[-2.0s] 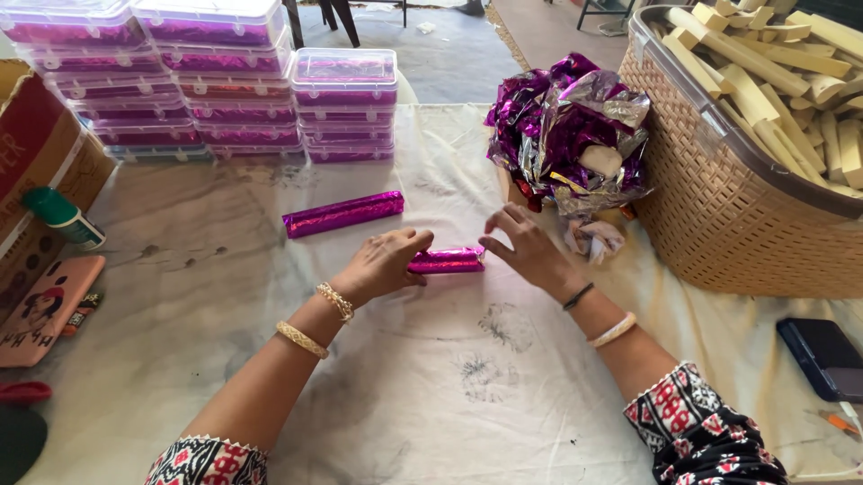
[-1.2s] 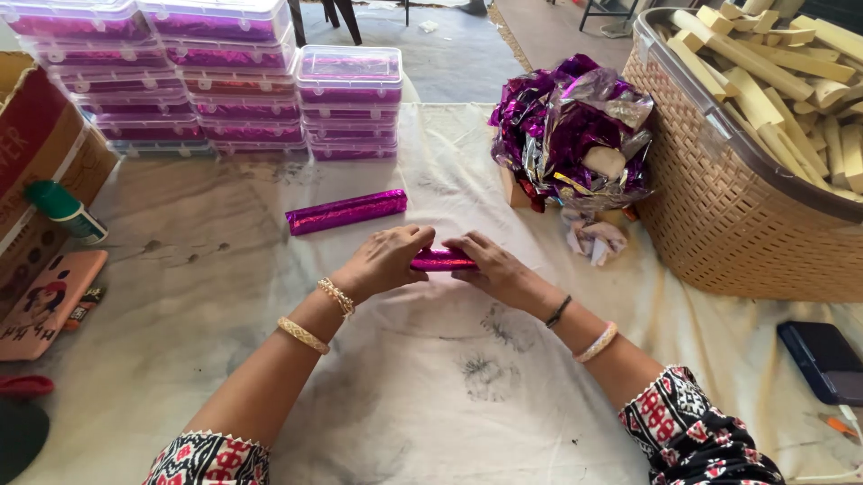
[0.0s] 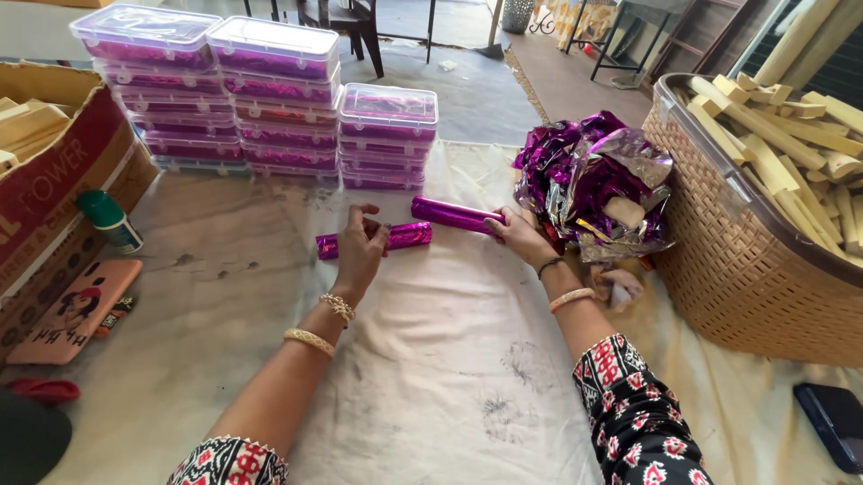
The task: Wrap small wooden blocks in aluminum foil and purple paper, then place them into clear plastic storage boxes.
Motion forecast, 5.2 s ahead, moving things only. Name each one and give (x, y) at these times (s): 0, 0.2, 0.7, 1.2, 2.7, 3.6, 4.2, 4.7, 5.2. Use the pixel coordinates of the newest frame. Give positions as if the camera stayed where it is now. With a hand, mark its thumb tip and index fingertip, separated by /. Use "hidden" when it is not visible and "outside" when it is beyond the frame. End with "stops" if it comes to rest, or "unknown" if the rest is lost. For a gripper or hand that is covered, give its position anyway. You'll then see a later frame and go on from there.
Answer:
left hand: (387, 225)/(380, 213) (385, 226)/(378, 213) (420, 211)/(421, 205) (438, 215)/(435, 210) (490, 236)/(488, 229) outside outside outside outside
right hand: (485, 219)/(485, 220) (485, 220)/(491, 221) (483, 222)/(487, 225) (480, 228)/(486, 230) (537, 164)/(545, 173) (512, 183)/(524, 176) (516, 192)/(526, 181) (515, 200)/(524, 190) (614, 182)/(622, 186)

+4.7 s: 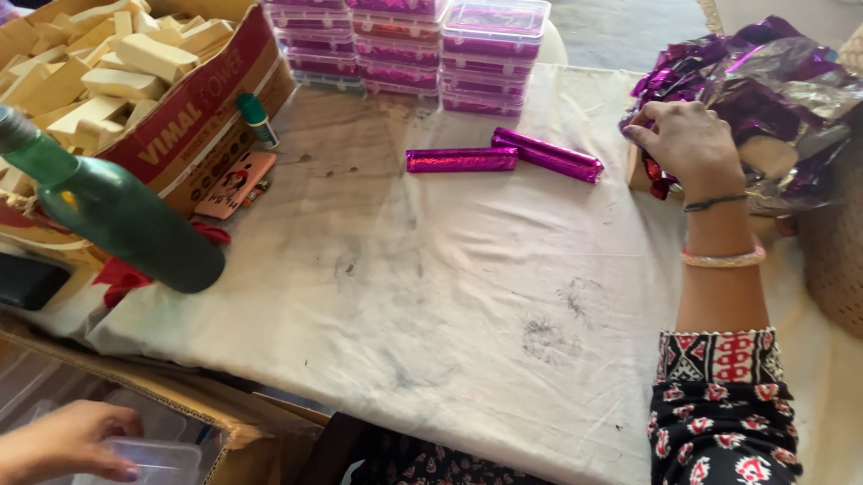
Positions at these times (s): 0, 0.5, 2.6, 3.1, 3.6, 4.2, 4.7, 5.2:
clear plastic hinged box: (146, 463) (157, 372) (521, 282) (521, 282) (521, 282) (521, 282) (515, 254) (529, 222)
small pale pink cloth: (737, 246) (737, 246) (737, 246) (737, 246) (737, 246) (718, 233) (537, 221) hidden
left hand: (128, 476)/(129, 450) (146, 327)/(167, 296) unknown
right hand: (624, 132)/(640, 123) (770, 123)/(783, 131) (759, 117)/(774, 114) (751, 121)/(767, 116) (762, 146)/(765, 156) (686, 240)/(704, 217) (549, 236)/(539, 224) (517, 231)/(508, 220)

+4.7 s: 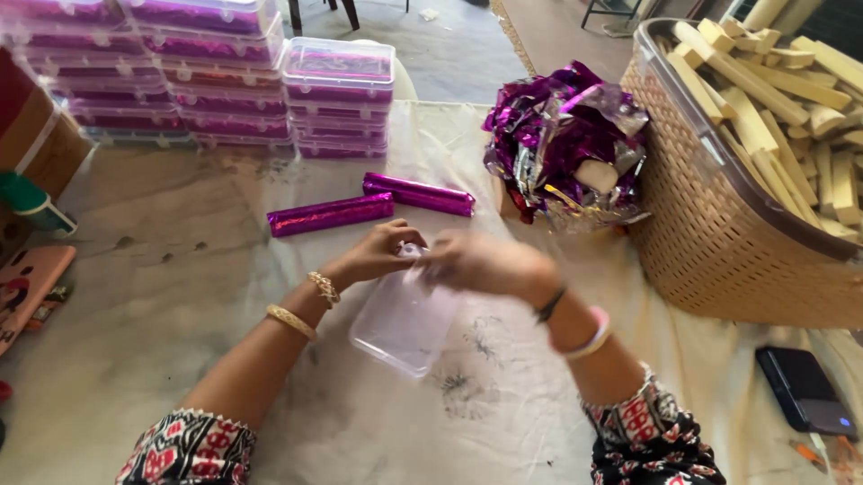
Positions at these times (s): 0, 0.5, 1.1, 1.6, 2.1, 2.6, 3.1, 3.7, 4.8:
clear plastic hinged box: (406, 315) (417, 287) (420, 289) (415, 286) (440, 262) (431, 245) (437, 246) (436, 245) (444, 231)
small pale pink cloth: (421, 276) hidden hidden hidden hidden (472, 231) (495, 228) (500, 227) (501, 192)
left hand: (424, 266)/(423, 250) (401, 232)/(394, 238) (404, 300)/(424, 239) (389, 285)/(392, 241) (402, 295)/(423, 231) (402, 242)/(413, 215) (399, 249)/(399, 178) (400, 243)/(393, 175) (385, 192)/(402, 196)
right hand: (434, 283)/(422, 273) (401, 285)/(390, 276) (436, 278)/(428, 264) (388, 287)/(389, 262) (450, 215)/(453, 198) (465, 254)/(452, 216) (484, 256)/(476, 229) (490, 248)/(486, 226) (482, 186)/(492, 172)

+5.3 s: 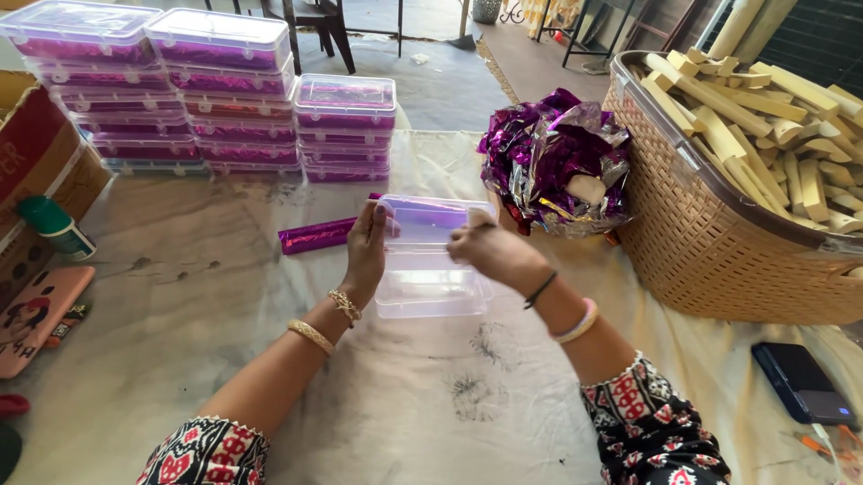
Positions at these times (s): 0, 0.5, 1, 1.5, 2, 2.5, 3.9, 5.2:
purple foil-wrapped block: (333, 234) (333, 234) (333, 234) (333, 234) (340, 230) (341, 228) (417, 233) (442, 296)
clear plastic hinged box: (431, 264) (431, 273) (455, 290) (442, 287) stops
small pale pink cloth: (479, 220) (565, 201) (572, 275) stops
left hand: (381, 208)/(394, 217) (392, 209)/(401, 217) (408, 243)/(397, 224) (375, 223)/(368, 219) (337, 247)/(328, 216) (339, 246)/(325, 230) (421, 238)/(428, 235) (436, 315)/(422, 293)
right hand: (464, 255)/(453, 253) (550, 188)/(545, 179) (532, 237)/(532, 211) (496, 291)/(491, 260) (493, 307)/(483, 274) (471, 320)/(475, 288) (460, 245)/(436, 223) (474, 303)/(455, 280)

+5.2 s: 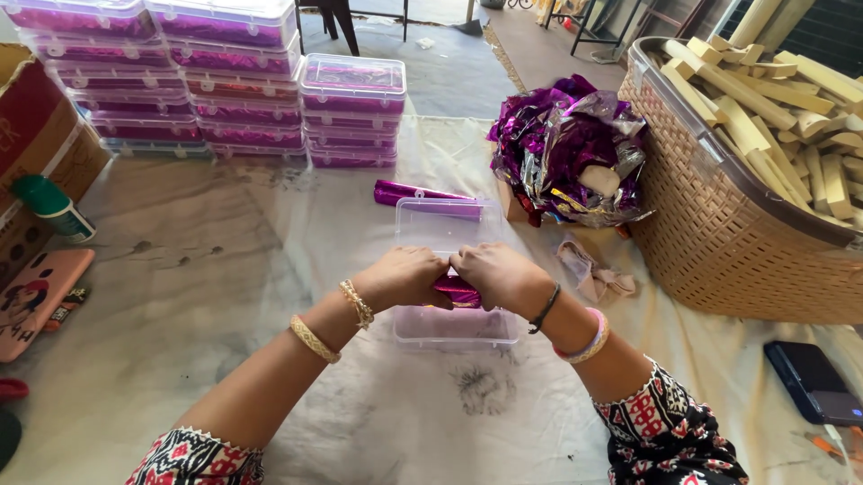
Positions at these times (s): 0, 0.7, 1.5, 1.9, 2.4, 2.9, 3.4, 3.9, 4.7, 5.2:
purple foil-wrapped block: (454, 291) (462, 272) (466, 266) (459, 261) (434, 235) (441, 263) (448, 299) (443, 299) (459, 295) (455, 292)
left hand: (446, 308)/(432, 285) (436, 292)/(439, 257) (440, 284)/(428, 272) (433, 276)/(422, 268) (426, 246)/(432, 243) (432, 273)/(426, 268) (433, 305)/(428, 281) (422, 304)/(423, 283) (414, 284)/(423, 277) (414, 279)/(419, 282)
right hand: (485, 297)/(466, 273) (488, 292)/(472, 258) (488, 294)/(479, 255) (521, 275)/(501, 255) (471, 262)/(452, 221) (470, 270)/(456, 242) (487, 303)/(466, 279) (474, 299)/(450, 275) (504, 292)/(493, 279) (497, 286)/(488, 274)

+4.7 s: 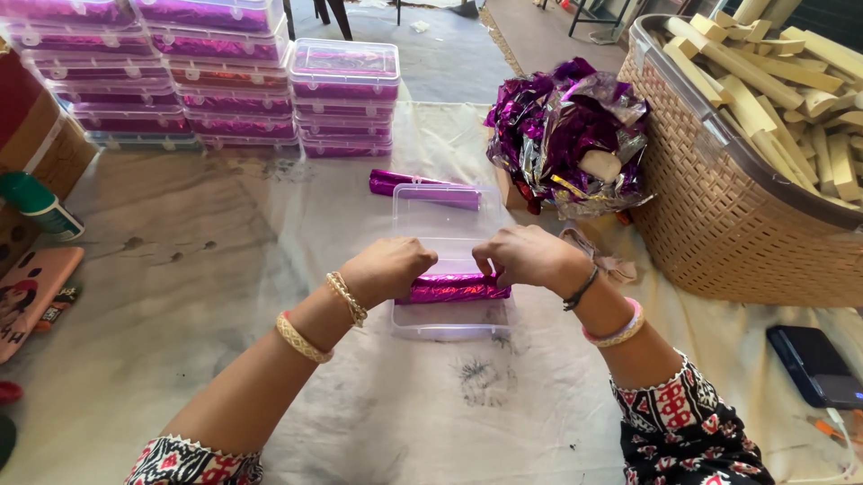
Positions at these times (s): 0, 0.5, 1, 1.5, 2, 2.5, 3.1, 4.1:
purple foil-wrapped block: (425, 189) (425, 189) (425, 189) (436, 195) (370, 166) (450, 273) (474, 303) (467, 306)
left hand: (409, 278)/(418, 270) (408, 272)/(414, 276) (376, 216)/(375, 191) (407, 194)/(414, 184) (356, 188)/(336, 178) (423, 290)/(402, 274) (456, 317)/(440, 288) (422, 313)/(425, 285)
right hand: (500, 283)/(488, 271) (493, 278)/(483, 265) (512, 241)/(519, 230) (517, 244)/(523, 228) (502, 228)/(503, 206) (479, 280)/(464, 243) (506, 309)/(497, 284) (504, 318)/(492, 287)

